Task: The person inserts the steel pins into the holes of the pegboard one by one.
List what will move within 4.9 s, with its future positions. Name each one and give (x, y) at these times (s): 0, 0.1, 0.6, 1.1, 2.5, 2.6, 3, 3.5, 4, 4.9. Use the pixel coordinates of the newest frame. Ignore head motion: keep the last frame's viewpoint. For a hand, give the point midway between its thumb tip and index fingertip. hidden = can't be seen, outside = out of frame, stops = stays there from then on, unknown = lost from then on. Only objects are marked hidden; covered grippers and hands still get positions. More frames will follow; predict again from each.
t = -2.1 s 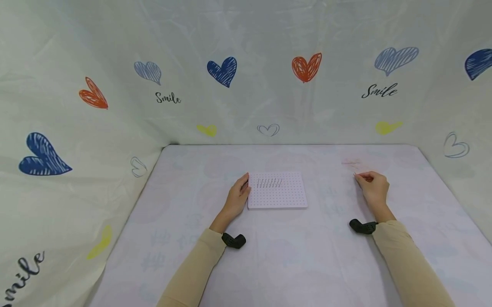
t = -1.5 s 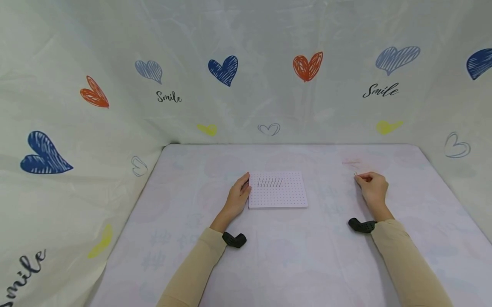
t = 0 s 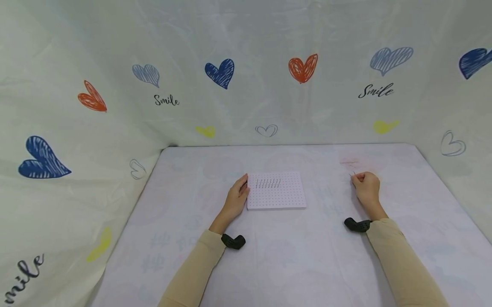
thin steel pin: (351, 176) (352, 175) (356, 170) (352, 171) (301, 177) (298, 178) (287, 181) (283, 183) stops
right hand: (356, 178) (356, 177) (359, 172) (356, 168) (304, 175) (300, 176) (287, 180) (283, 181) (283, 182) (291, 182)

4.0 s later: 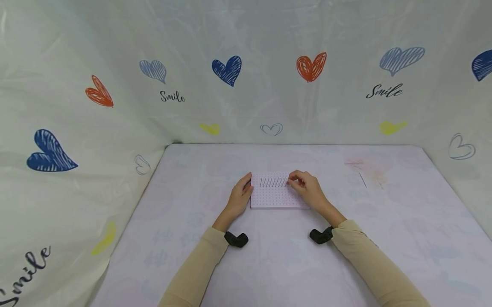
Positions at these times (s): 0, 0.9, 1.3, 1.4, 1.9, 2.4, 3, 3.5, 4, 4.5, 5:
right hand: (287, 182) (296, 181) (313, 177) (317, 176) (337, 172) (355, 171) (366, 174) (366, 177) stops

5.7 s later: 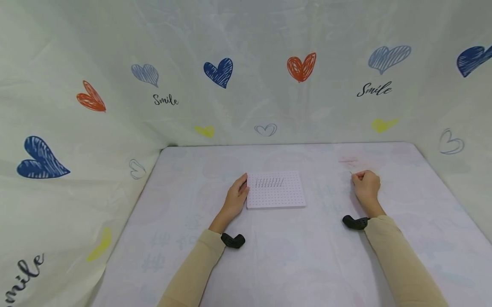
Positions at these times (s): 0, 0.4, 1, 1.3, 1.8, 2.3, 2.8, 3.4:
thin steel pin: (352, 174) (355, 173) (347, 173) (336, 172) (318, 174) (298, 178) (286, 182) hidden
right hand: (357, 176) (358, 173) (349, 168) (339, 168) (321, 171) (300, 176) (288, 180) unknown

